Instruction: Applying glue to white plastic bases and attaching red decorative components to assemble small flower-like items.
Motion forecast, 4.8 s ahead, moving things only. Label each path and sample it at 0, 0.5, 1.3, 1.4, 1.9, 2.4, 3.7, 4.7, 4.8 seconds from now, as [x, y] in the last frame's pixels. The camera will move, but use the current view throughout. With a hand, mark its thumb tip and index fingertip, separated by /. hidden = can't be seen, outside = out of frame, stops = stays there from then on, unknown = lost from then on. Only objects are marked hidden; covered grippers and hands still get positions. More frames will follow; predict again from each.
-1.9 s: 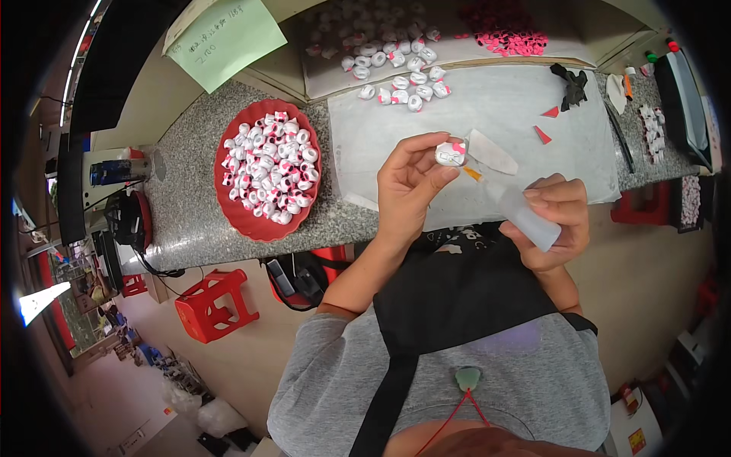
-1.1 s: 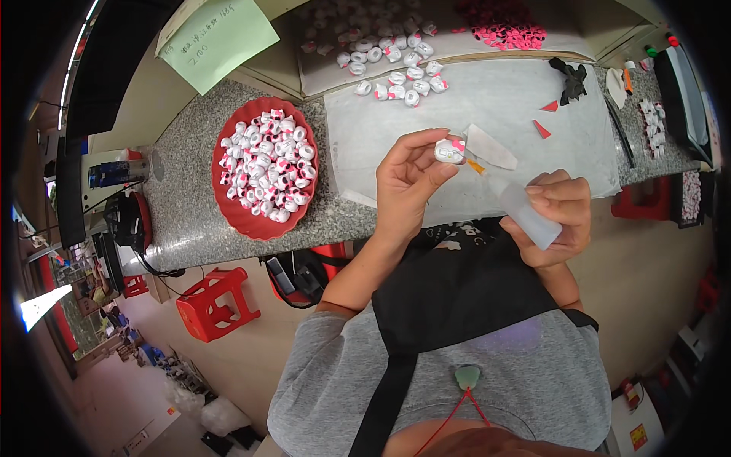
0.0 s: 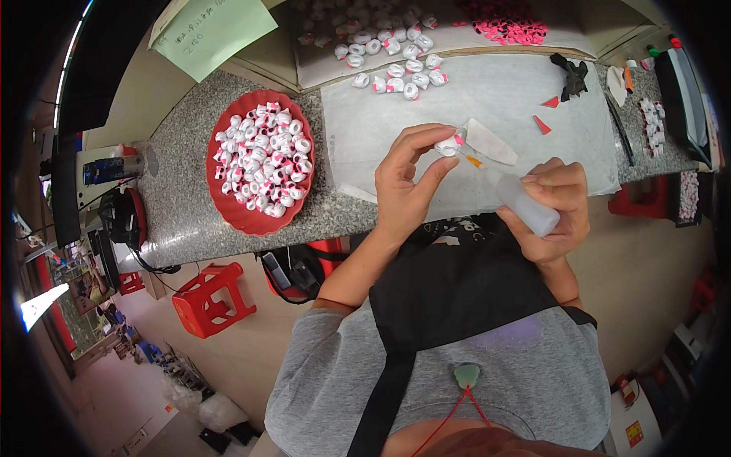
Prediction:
translucent glue bottle with orange nozzle: [524, 203] [471, 26] [507, 103] [515, 112] [550, 144] [534, 151] [520, 163] [513, 162] [506, 155]
white plastic cat head with pink bow: [449, 144] [370, 126] [467, 126] [472, 131] [465, 133] [480, 146] [483, 163] [472, 162] [466, 153]
tiny pink sunglasses piece: hidden hidden hidden hidden [502, 137] [484, 156] hidden [473, 172] [468, 164]
left hand: [453, 163]/[445, 131] [384, 139]/[363, 111] [474, 143]/[467, 113] [478, 148]/[471, 118] [472, 154]/[463, 118] [477, 162]/[474, 130] [474, 177]/[476, 154] [466, 174]/[464, 149] [462, 167]/[458, 143]
right hand: [494, 209]/[532, 188] [471, 35]/[471, 21] [485, 107]/[482, 106] [491, 117]/[488, 113] [518, 137]/[520, 137] [501, 156]/[502, 153] [487, 181]/[483, 154] [480, 175]/[472, 149] [480, 166]/[472, 143]

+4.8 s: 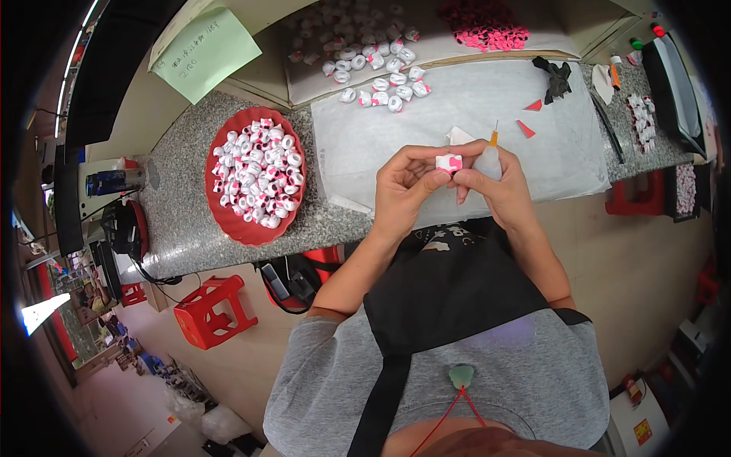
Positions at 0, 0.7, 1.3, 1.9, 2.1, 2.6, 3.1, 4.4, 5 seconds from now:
translucent glue bottle with orange nozzle: [489, 162] [462, 184] [479, 177] [532, 30] [493, 11] [531, 34] [527, 22] [559, 166] [571, 105]
white plastic cat head with pink bow: [449, 162] [420, 157] [426, 160] [243, 184] hidden hidden hidden hidden hidden
tiny pink sunglasses piece: [451, 173] [440, 170] [430, 167] hidden hidden hidden hidden hidden hidden
small white wiping cloth: [460, 136] [414, 172] [473, 132] stops
left hand: [445, 176]/[441, 152] [419, 171]/[413, 152] [423, 170]/[423, 150] [250, 184]/[236, 176] [291, 152]/[272, 135] [489, 55]/[481, 20] [508, 19]/outside outside [446, 110]/[438, 82]
right hand: [462, 174]/[455, 152] [446, 172]/[440, 161] [453, 182]/[445, 152] [515, 30]/[521, 20] [486, 14]/[498, 6] [514, 29]/[515, 20] [516, 29]/[512, 17] [554, 183]/[558, 159] [569, 117]/[577, 98]

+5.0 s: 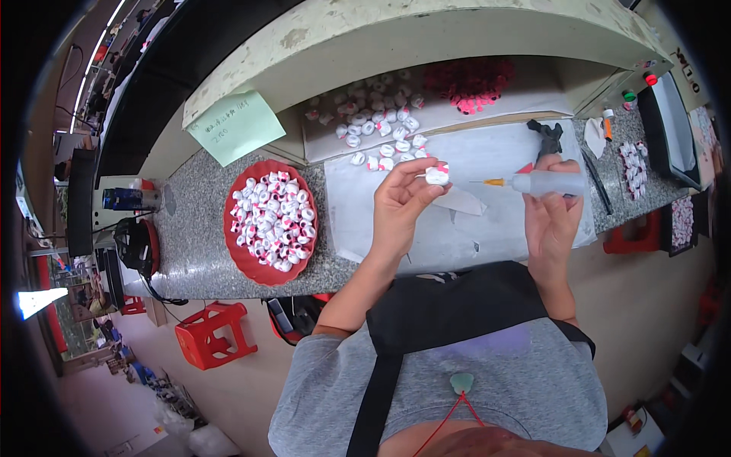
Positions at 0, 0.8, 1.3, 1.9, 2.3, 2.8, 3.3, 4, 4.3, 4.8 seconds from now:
translucent glue bottle with orange nozzle: [546, 183] [513, 233] [514, 233] [516, 236] [507, 237] [513, 230] [486, 115] [515, 157] [491, 183] [484, 188]
white plastic cat head with pink bow: [437, 174] [445, 182] [445, 185] [446, 185] [451, 190] [447, 187] [390, 168] [422, 176] [436, 180] [435, 186]
tiny pink sunglasses piece: hidden hidden hidden hidden hidden hidden hidden [470, 160] [442, 195] [441, 194]
left hand: [439, 187]/[433, 160] [447, 199]/[437, 164] [446, 201]/[437, 167] [448, 203]/[439, 169] [453, 207]/[447, 175] [448, 204]/[443, 174] [395, 181]/[381, 156] [426, 190]/[415, 163] [436, 194]/[433, 168] [435, 200]/[433, 175]
right hand: [542, 195]/[553, 174] [483, 250]/[524, 221] [492, 244]/[524, 222] [494, 244]/[526, 223] [487, 247]/[518, 223] [489, 243]/[521, 220] [478, 123]/[481, 112] [482, 159]/[485, 153] [458, 195]/[462, 187] [454, 199]/[459, 179]

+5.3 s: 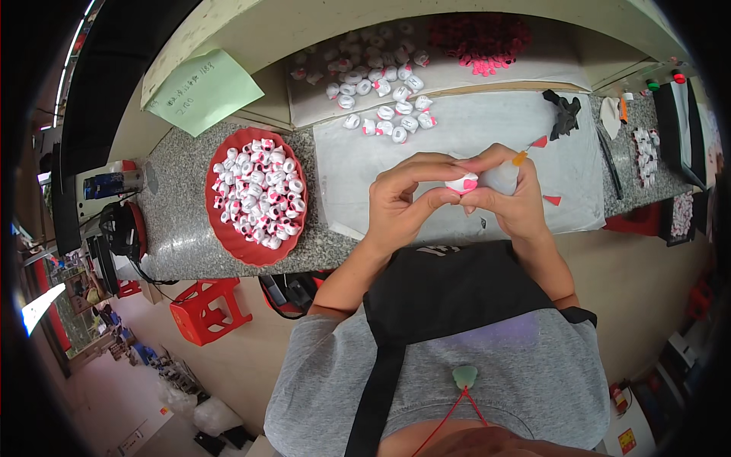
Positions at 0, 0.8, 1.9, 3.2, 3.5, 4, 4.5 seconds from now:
translucent glue bottle with orange nozzle: [501, 176] [503, 180] [516, 159] [539, 222] [539, 224] [542, 225] hidden
white plastic cat head with pink bow: [427, 120] [427, 120] hidden [452, 156] [454, 159] [458, 160] [457, 164]
left hand: [454, 197]/[456, 172] [452, 188]/[455, 164] [422, 131]/[424, 114] [455, 177]/[444, 134] [456, 178]/[444, 135] [459, 180]/[447, 137] [462, 182]/[456, 143]
right hand: [464, 200]/[463, 170] [468, 190]/[465, 162] [511, 171]/[510, 147] [511, 240]/[553, 209] [510, 241]/[553, 211] [515, 237]/[556, 214] unknown

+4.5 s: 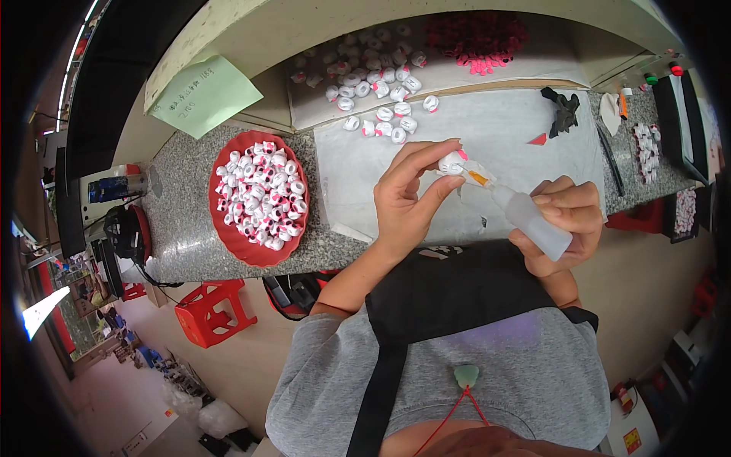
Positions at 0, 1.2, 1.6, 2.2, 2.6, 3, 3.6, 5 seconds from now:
translucent glue bottle with orange nozzle: hidden [496, 69] [516, 113] [519, 169] [512, 168] [499, 176] [499, 179] [561, 159]
white plastic cat head with pink bow: [453, 162] [381, 143] [429, 146] [445, 155] [452, 164] [453, 174] [452, 179] hidden
white plastic cat head with pink bow: [431, 103] [431, 103] [431, 103] [431, 103] [431, 103] [431, 103] [431, 103] [448, 125]
tiny pink sunglasses piece: hidden hidden [480, 117] [463, 172] [456, 171] [457, 184] hidden hidden
left hand: [460, 180]/[452, 141] [389, 156]/[370, 126] [434, 162]/[422, 128] [446, 172]/[442, 139] [452, 177]/[451, 148] [448, 190]/[449, 161] [450, 190]/[452, 167] [449, 140]/[442, 114]

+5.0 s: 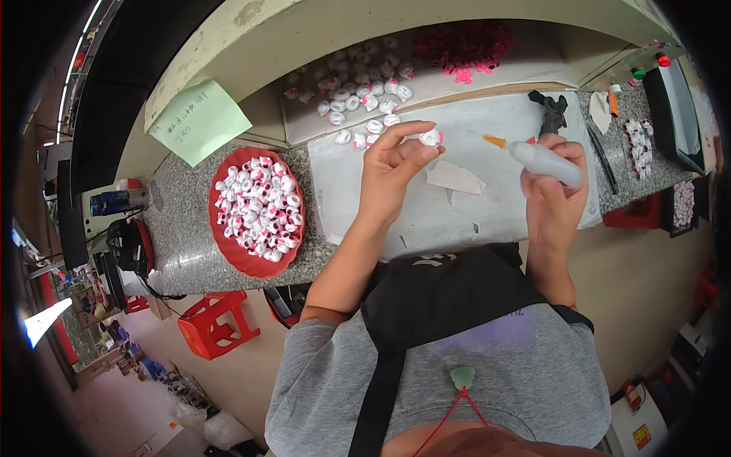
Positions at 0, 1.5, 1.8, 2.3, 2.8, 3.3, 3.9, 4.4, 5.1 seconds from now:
translucent glue bottle with orange nozzle: [545, 162] [510, 229] [506, 228] [513, 222] [496, 104] [504, 103] [488, 167] [474, 181] [479, 180]
white plastic cat head with pink bow: [431, 137] [436, 168] [437, 171] [438, 168] [347, 143] [389, 154] [431, 162] [432, 177] [439, 187]
tiny pink sunglasses piece: hidden hidden hidden hidden hidden [463, 97] [434, 173] [438, 187] hidden
left hand: [434, 151]/[427, 125] [439, 188]/[426, 152] [444, 191]/[431, 156] [439, 186]/[429, 151] [352, 157]/[333, 136] [393, 169]/[373, 143] [433, 180]/[420, 151] [427, 193]/[422, 167] [432, 200]/[431, 177]
right hand: [532, 176]/[546, 150] [485, 241]/[523, 221] [481, 240]/[520, 217] [483, 232]/[524, 211] [483, 113]/[488, 98] [475, 102]/[478, 99] [452, 171]/[454, 167] [439, 195]/[437, 164] [442, 200]/[437, 173]

